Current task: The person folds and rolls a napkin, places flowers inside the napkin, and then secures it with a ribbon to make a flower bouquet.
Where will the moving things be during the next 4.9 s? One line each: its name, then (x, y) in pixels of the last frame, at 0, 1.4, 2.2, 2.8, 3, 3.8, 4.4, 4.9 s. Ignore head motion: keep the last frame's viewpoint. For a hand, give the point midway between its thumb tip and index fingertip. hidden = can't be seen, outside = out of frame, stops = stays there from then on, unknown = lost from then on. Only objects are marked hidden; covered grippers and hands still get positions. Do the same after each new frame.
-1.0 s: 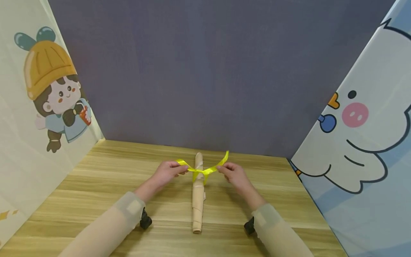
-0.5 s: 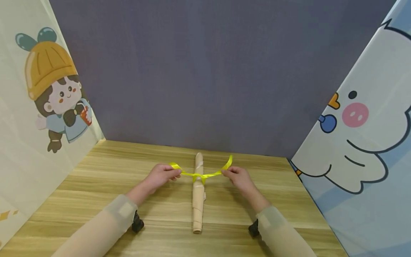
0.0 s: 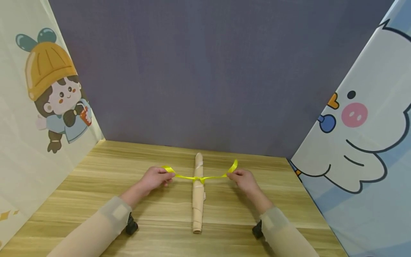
left hand: (175, 178) (170, 174) (194, 182) (192, 182) (192, 183) (192, 183) (189, 186) (187, 187)
right hand: (231, 177) (235, 176) (205, 180) (207, 180) (206, 180) (207, 181) (211, 181) (213, 182)

